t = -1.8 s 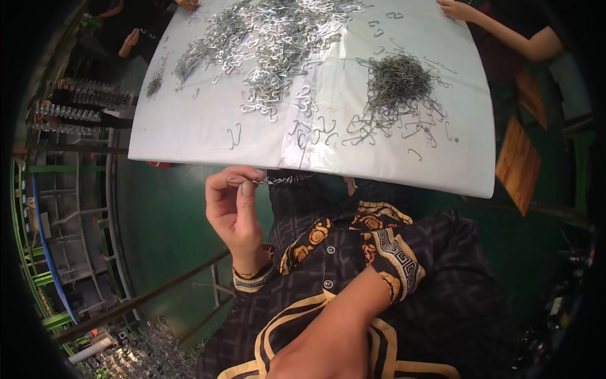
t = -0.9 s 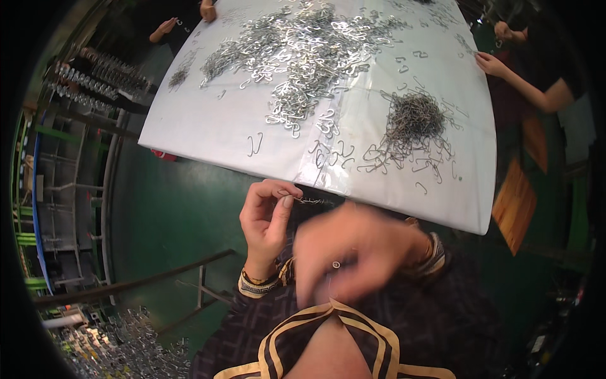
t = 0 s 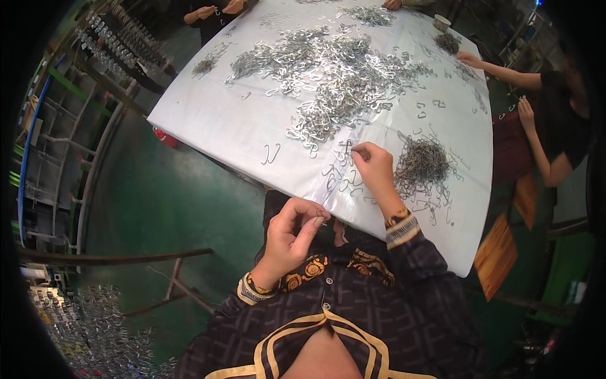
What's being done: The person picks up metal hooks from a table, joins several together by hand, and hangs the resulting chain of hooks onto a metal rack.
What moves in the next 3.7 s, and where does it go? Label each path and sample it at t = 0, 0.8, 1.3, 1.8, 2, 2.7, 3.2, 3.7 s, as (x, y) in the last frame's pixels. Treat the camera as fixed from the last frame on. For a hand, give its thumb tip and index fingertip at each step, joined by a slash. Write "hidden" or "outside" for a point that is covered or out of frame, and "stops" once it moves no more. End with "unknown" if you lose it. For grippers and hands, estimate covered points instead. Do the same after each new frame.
long chain of metal hooks: (324, 222) (347, 239) (338, 248) (335, 245) (339, 239) (336, 227) (306, 211) (231, 195)
flat silver hook: (351, 152) (357, 234) hidden hidden hidden hidden hidden hidden
thin wire hook: hidden hidden hidden (368, 192) (356, 190) (345, 227) hidden hidden
left hand: (318, 219)/(315, 215) (344, 240)/(348, 232) (363, 198)/(363, 197) (364, 196)/(362, 195) (353, 196)/(350, 197) (337, 229)/(340, 224) (298, 213)/(295, 206) (119, 204)/(116, 192)
right hand: (353, 154)/(353, 152) (361, 240)/(364, 236) (355, 251)/(359, 245) (354, 248)/(358, 244) (357, 242)/(360, 240) (351, 238)/(353, 234) (372, 203)/(377, 194) (362, 208)/(371, 192)

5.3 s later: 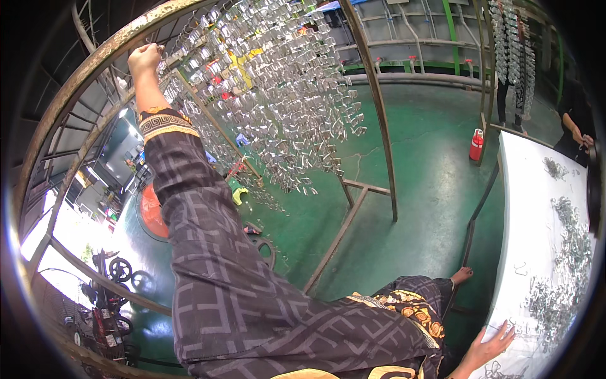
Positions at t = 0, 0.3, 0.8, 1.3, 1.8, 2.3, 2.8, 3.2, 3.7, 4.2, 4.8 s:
long chain of metal hooks: (232, 169) (242, 169) (246, 181) (246, 181) (254, 185) (255, 183) (253, 185) (253, 183) (248, 182) stops
short chain of metal hooks: hidden hidden hidden hidden hidden hidden hidden (303, 239) (299, 238) (309, 239) (384, 239)
left hand: (155, 42)/(155, 44) (155, 44)/(154, 48) (172, 147)/(169, 153) (276, 252)/(276, 240) (296, 229)/(296, 226) (296, 228)/(294, 225) (298, 230)/(295, 227) (298, 228)/(295, 228) (294, 226)/(289, 226) (307, 227)/(301, 228) (387, 228)/(384, 226)

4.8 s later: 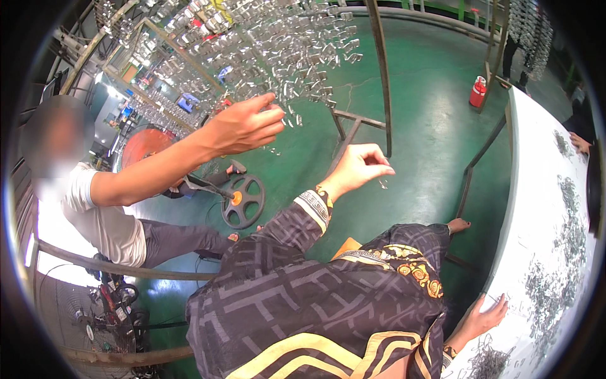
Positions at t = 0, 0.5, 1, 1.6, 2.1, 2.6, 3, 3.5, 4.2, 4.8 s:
short chain of metal hooks: (383, 182) (435, 213) (449, 230) (466, 275) (472, 283) hidden hidden hidden hidden hidden
left hand: (388, 170)/(384, 167) (443, 208)/(441, 203) (461, 227)/(457, 221) (481, 277)/(479, 266) (481, 289)/(480, 276) (486, 296)/(485, 283) (480, 304)/(480, 292) (477, 308)/(477, 298) (484, 303)/(484, 293) (480, 308)/(483, 302)
right hand: (488, 297)/(506, 296) (486, 300)/(504, 297) (486, 299)/(504, 297) (488, 296)/(506, 295) (489, 300)/(506, 297) (485, 293)/(496, 283) (482, 298)/(487, 293) (478, 302)/(479, 300) (482, 297)/(486, 291) (473, 306)/(475, 306)

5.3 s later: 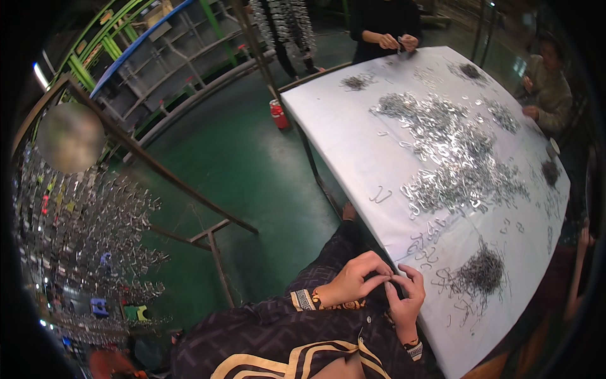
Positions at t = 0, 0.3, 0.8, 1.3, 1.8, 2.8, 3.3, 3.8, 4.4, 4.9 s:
short chain of metal hooks: (391, 277) (393, 277) (390, 278) (383, 286) (384, 286) (391, 280) (386, 285) (391, 287) stops
flat silver hook: hidden hidden hidden hidden (436, 239) (396, 279) hidden hidden hidden hidden
left hand: (385, 277)/(385, 274) (381, 277)/(383, 274) (382, 279)/(382, 275) (380, 281)/(380, 279) (380, 282)/(379, 280) (386, 284)/(387, 280) (377, 289)/(383, 283) (413, 267)/(430, 256) (417, 272)/(432, 270) (421, 266)/(422, 265)
right hand: (387, 286)/(392, 278) (395, 284)/(400, 276) (402, 279)/(406, 274) (425, 265)/(435, 257) (432, 242)/(437, 238) (399, 282)/(401, 282) (386, 286)/(393, 288) (388, 288)/(394, 289) stops

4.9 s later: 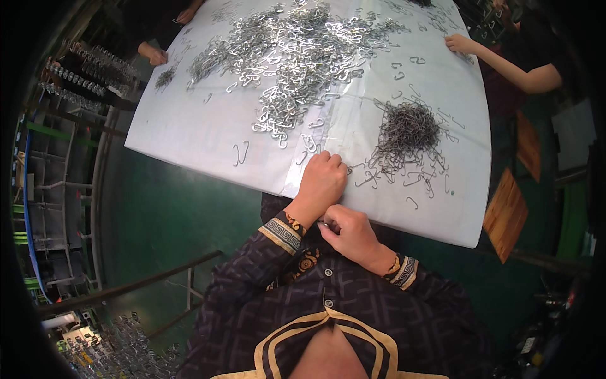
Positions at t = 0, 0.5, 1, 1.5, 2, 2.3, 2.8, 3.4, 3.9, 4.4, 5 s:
short chain of metal hooks: (324, 224) (327, 218) (322, 214) (319, 219) (306, 218) (305, 225) (312, 224) (323, 225) stops
thin wire hook: (348, 170) (329, 170) (318, 211) hidden hidden hidden hidden hidden hidden hidden hidden
flat silver hook: hidden hidden hidden hidden hidden (312, 140) (316, 137) (340, 168) (324, 199) (320, 219) hidden
left hand: (338, 176)/(337, 174) (328, 175)/(327, 174) (313, 218)/(311, 215) (310, 219)/(309, 214) (296, 220)/(297, 217) (297, 223)/(297, 220) (304, 226)/(304, 221) (318, 224)/(319, 220) (323, 225)/(322, 221) (319, 231)/(319, 223) (336, 180)/(335, 179)
right hand: (321, 226)/(329, 223) (323, 220)/(328, 217) (318, 219)/(323, 213) (315, 224)/(318, 216) (326, 172)/(328, 160) (315, 150)/(316, 139) (317, 144)/(315, 131) (340, 162)/(347, 160) (321, 198)/(328, 192) (319, 222)/(319, 215) (323, 228)/(322, 216)

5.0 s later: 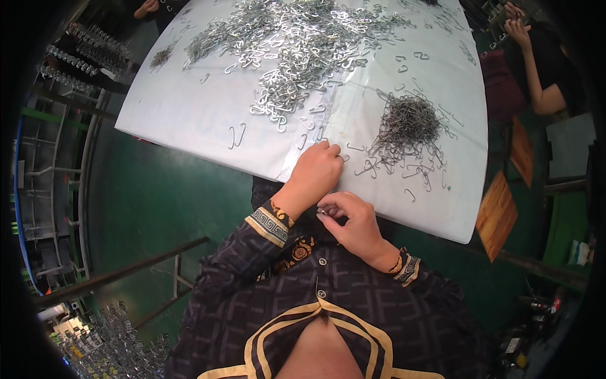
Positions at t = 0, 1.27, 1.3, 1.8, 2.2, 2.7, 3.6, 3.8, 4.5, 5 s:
short chain of metal hooks: (322, 212) (323, 203) (323, 203) (318, 205) (308, 209) (305, 213) (312, 203) (314, 203) (319, 208) (319, 208)
thin wire hook: (344, 157) (318, 200) (318, 200) (314, 200) hidden hidden hidden hidden hidden hidden
flat silver hook: hidden hidden hidden hidden hidden (317, 125) (313, 196) (315, 199) hidden hidden
left hand: (334, 168)/(332, 167) (314, 208)/(312, 204) (313, 208)/(311, 204) (309, 206)/(308, 204) (300, 209)/(299, 207) (299, 213)/(297, 211) (307, 208)/(305, 204) (310, 211)/(306, 206) (308, 172)/(307, 142) (335, 159)/(344, 148)
right hand: (321, 216)/(320, 204) (323, 210)/(324, 188) (323, 210)/(324, 189) (319, 211)/(319, 190) (329, 198)/(325, 177) (314, 130)/(318, 122) (321, 194)/(322, 187) (322, 205)/(324, 199) (327, 214)/(330, 210) (327, 214)/(331, 210)

